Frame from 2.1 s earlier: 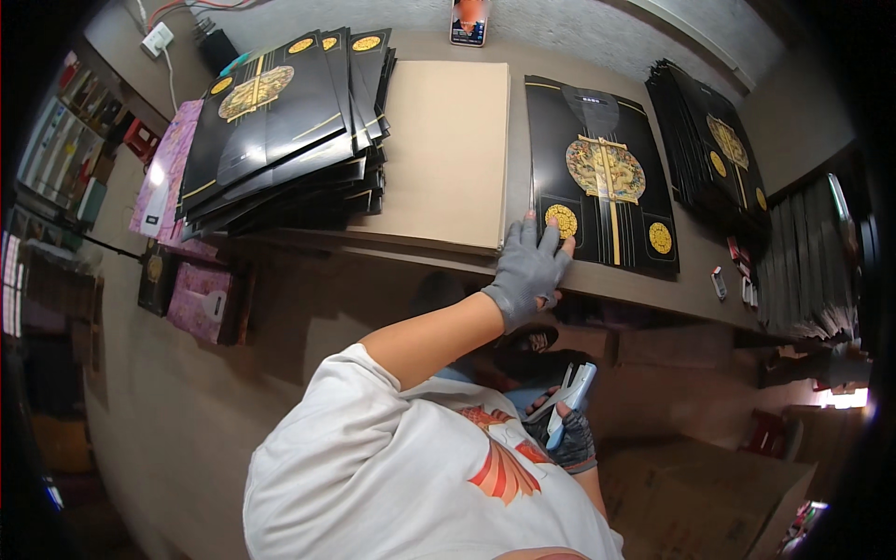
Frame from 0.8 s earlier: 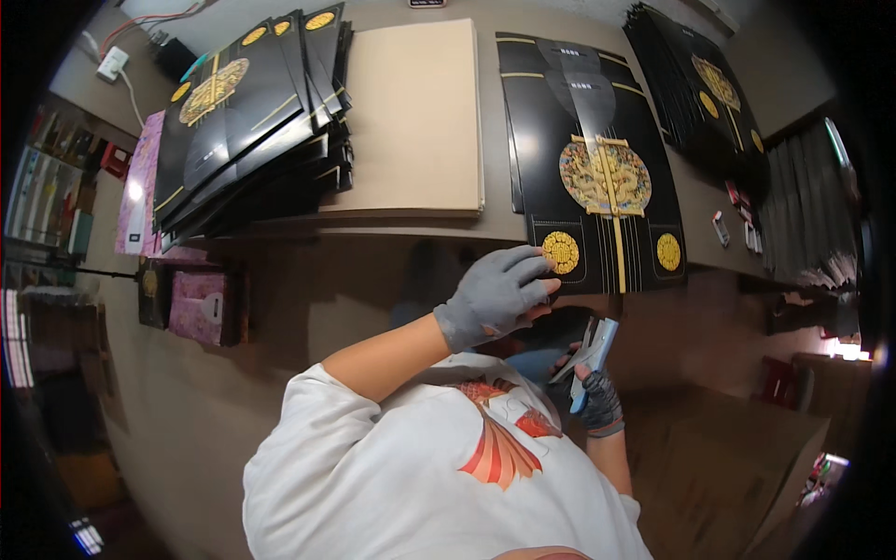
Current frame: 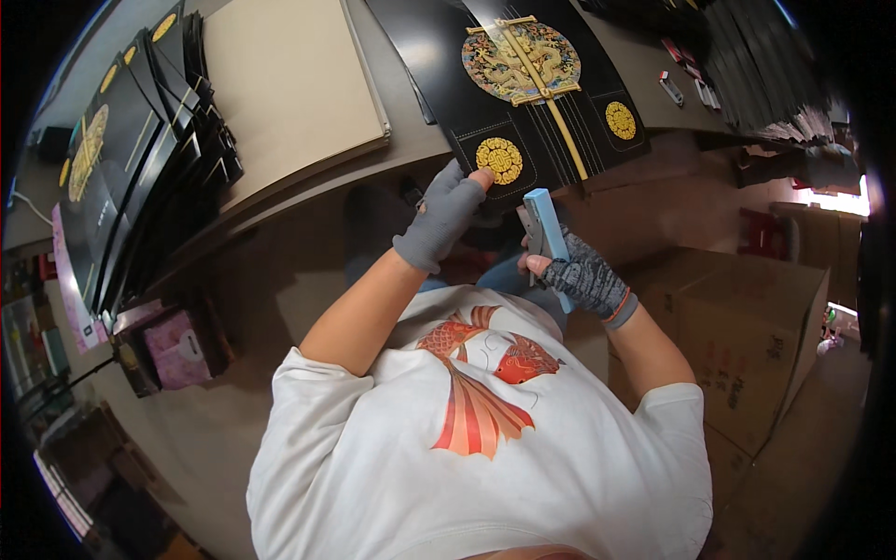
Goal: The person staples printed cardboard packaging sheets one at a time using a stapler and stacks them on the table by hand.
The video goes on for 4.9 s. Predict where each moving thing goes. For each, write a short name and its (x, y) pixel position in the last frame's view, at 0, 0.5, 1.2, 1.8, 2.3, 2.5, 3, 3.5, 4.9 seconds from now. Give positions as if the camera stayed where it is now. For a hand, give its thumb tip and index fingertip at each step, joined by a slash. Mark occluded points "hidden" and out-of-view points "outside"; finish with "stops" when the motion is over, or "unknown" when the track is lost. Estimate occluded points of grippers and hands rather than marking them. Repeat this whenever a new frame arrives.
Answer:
light blue plier stapler: (547, 235) (538, 222) (619, 199) (604, 237) (640, 275) (609, 253) (592, 263) (540, 215) (588, 202)
black and gold printed packaging sheet: (521, 60) (522, 64) (500, 68) (504, 80) (493, 29) (435, 26) (432, 35) (421, 38) (418, 85)
left hand: (488, 172)/(498, 162) (494, 179)/(502, 167) (448, 181)/(452, 159) (554, 219)/(555, 230) (366, 37)/(366, 26) (309, 6)/(305, 11) (398, 18)/(382, 12) (475, 189)/(486, 199) (393, 241)/(388, 203)
right hand: (530, 259)/(525, 234) (513, 243)/(529, 244) (600, 207)/(604, 210) (588, 240)/(588, 246) (640, 284)/(620, 261) (603, 272)/(586, 245) (579, 285)/(571, 258) (537, 249)/(522, 215) (567, 223)/(576, 226)

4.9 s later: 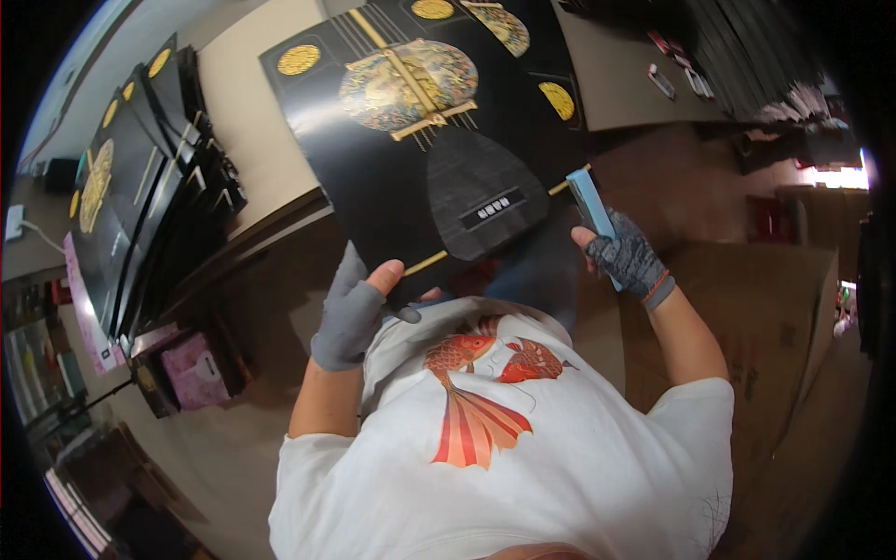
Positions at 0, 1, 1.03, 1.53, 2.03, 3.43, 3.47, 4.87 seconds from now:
light blue plier stapler: (594, 213) (568, 251) (569, 251) (570, 258) (584, 256) (538, 235) (537, 232) (615, 265)
black and gold printed packaging sheet: (417, 109) (112, 179) (114, 177) (104, 178) stops
black and gold printed packaging sheet: (515, 35) (515, 35) (515, 35) (454, 30) (488, 63) (498, 76) (497, 75) (477, 67)
left hand: (401, 264)/(396, 225) (87, 293)/(83, 288) (93, 291)/(87, 290) (448, 181)/(414, 108) (491, 213)/(497, 171) (484, 205)/(495, 194) (484, 206)/(496, 195) (564, 161)/(559, 193)
right hand: (573, 236)/(583, 237) (558, 265)/(550, 262) (559, 265)/(550, 263) (570, 266)/(550, 264) (573, 271)/(562, 258) (522, 265)/(522, 238) (521, 262)/(522, 237) (598, 283)/(595, 263)

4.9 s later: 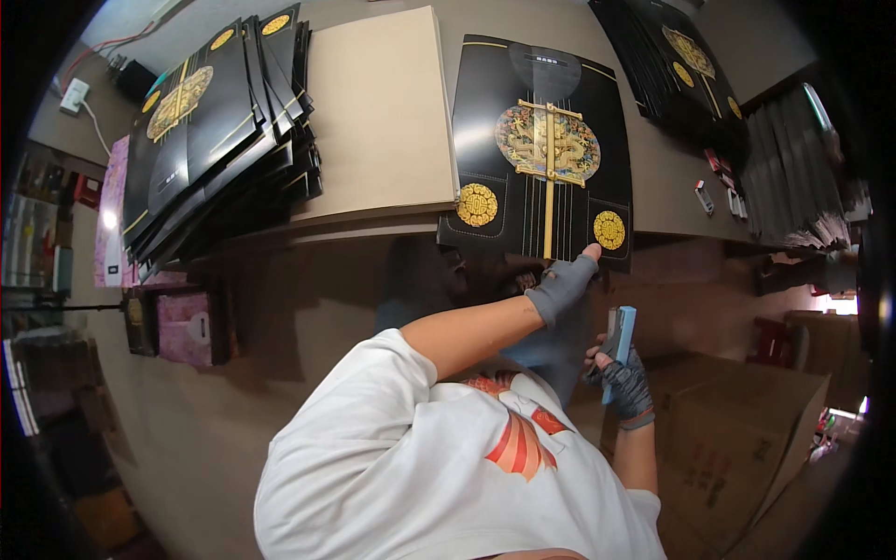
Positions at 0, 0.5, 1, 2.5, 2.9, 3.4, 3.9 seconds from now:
light blue plier stapler: (617, 343) (617, 307) (616, 290) (614, 338) (595, 315) (558, 300) (550, 288)
black and gold printed packaging sheet: (546, 141) (545, 155) (541, 153) (511, 135) (516, 133) (526, 132) (528, 136)
left hand: (598, 244)/(584, 271) (609, 260)/(597, 286) (597, 253)/(608, 296) (478, 273)/(456, 286) (507, 262)/(518, 256) (513, 251)/(512, 259) (519, 256)/(516, 260)
right hand: (599, 355)/(600, 339) (599, 318)/(600, 305) (596, 297)/(598, 287) (599, 353)/(593, 333) (580, 339)/(579, 316) (545, 319)/(541, 296) (528, 309)/(536, 300)

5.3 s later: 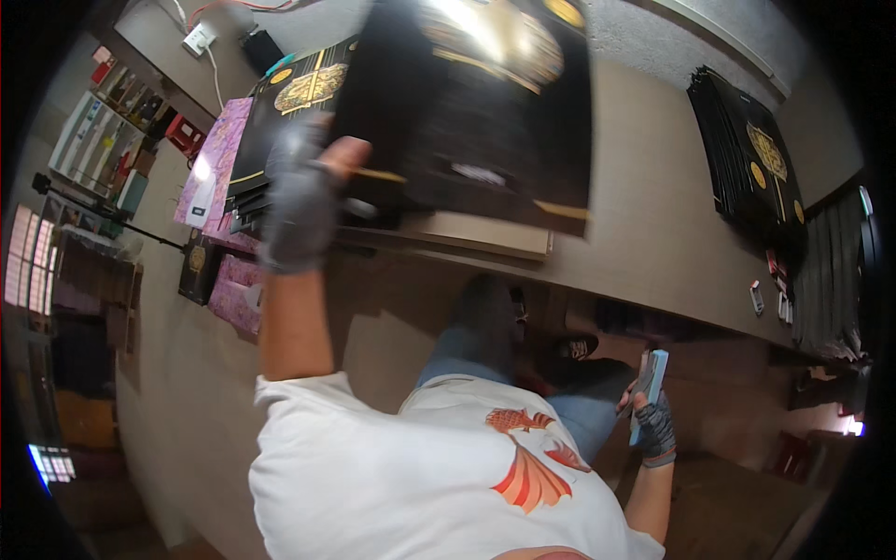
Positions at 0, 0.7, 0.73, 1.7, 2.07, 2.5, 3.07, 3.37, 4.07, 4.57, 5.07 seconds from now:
light blue plier stapler: (650, 388) (734, 320) (736, 311) (751, 287) (750, 283) (754, 288) (754, 290) (752, 281) (756, 290) (761, 309) (759, 302)
black and gold printed packaging sheet: (483, 59) (302, 101) stops
black and gold printed packaging sheet: (766, 153) (766, 153) (766, 153) (766, 153) (766, 153) (770, 160) (782, 151) (776, 98) (663, 170) stops
bunch of black and gold packaging sheets: hidden hidden hidden (762, 156) (762, 156) (769, 166) (781, 156) (776, 108) (660, 176) (661, 176) (649, 100)
left hand: (360, 138)/(338, 111) (369, 94)/(356, 77) (396, 99)/(382, 85) (668, 150)/(656, 151) (746, 157)/(734, 160) (754, 182)/(743, 170) (774, 173)/(761, 147) (720, 102)/(721, 88) (613, 204)/(603, 194) (610, 207)/(586, 186) (611, 260)/(598, 200)
right hand: (638, 392)/(632, 388) (740, 319)/(725, 304) (740, 309)/(727, 296) (758, 280)/(745, 267) (758, 277)/(744, 267) (763, 284)/(746, 269) (763, 288)/(749, 274) (758, 273)/(744, 259) (762, 281)/(750, 269) (771, 305)/(761, 285) (770, 298)/(759, 283)

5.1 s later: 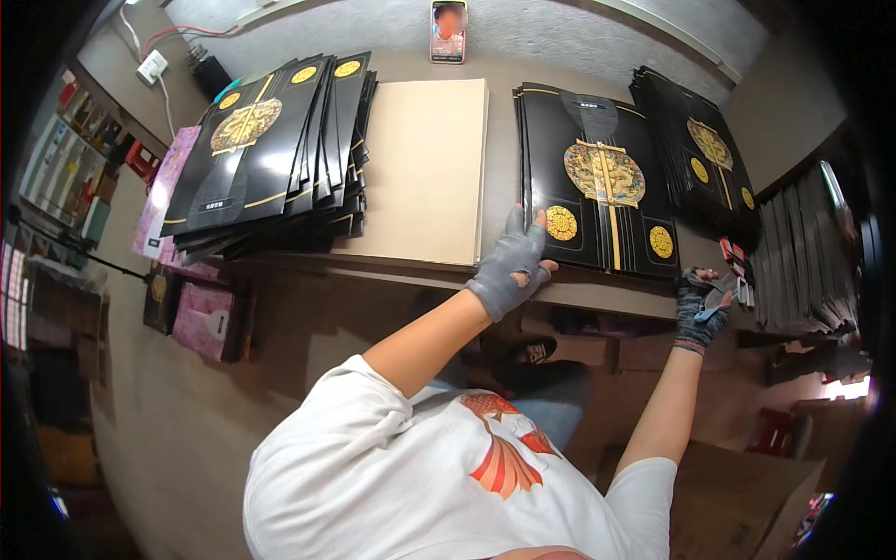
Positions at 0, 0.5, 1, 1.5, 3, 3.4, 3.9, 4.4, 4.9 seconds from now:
light blue plier stapler: (718, 294) (719, 301) (721, 301) (597, 411) (585, 415) stops
black and gold printed packaging sheet: (603, 174) (613, 172) (613, 176) (607, 204) stops
left hand: (553, 268)/(537, 209) (560, 257)/(549, 210) (562, 265)/(558, 240) (552, 297)/(548, 271) (550, 280)/(538, 271) stops
right hand: (730, 290)/(717, 276) (731, 296)/(718, 278) (734, 301)/(718, 280) (604, 412)/(593, 397) (600, 400)/(582, 400) stops

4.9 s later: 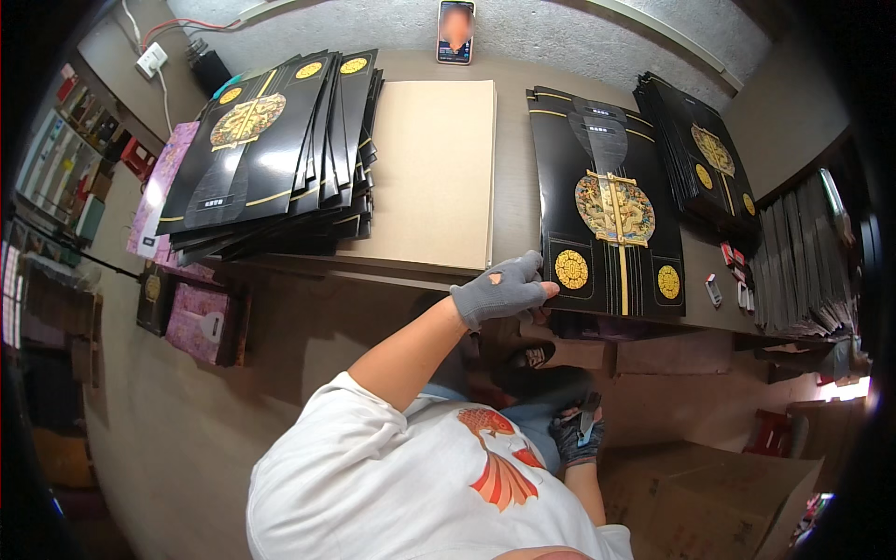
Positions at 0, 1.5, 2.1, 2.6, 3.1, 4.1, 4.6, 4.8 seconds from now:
light blue plier stapler: (588, 417) (588, 418) (588, 417) (588, 421) (586, 391) (599, 368) (651, 364) (645, 360)
black and gold printed packaging sheet: (615, 209) (615, 209) (614, 208) (615, 210) (618, 226) (615, 238) (608, 238) (604, 233)
left hand: (559, 287)/(548, 280) (558, 289)/(546, 283) (559, 288)/(547, 278) (555, 287)/(551, 275) (569, 307)/(568, 310) (555, 326)/(564, 323) (528, 313)/(538, 306) (528, 310)/(539, 316)
right hand: (602, 404)/(583, 402) (602, 402)/(586, 401) (601, 403)/(585, 400) (601, 405)/(583, 402) (568, 405)/(573, 385) (578, 378)/(580, 376) (634, 369)/(635, 373) (628, 365)/(632, 374)

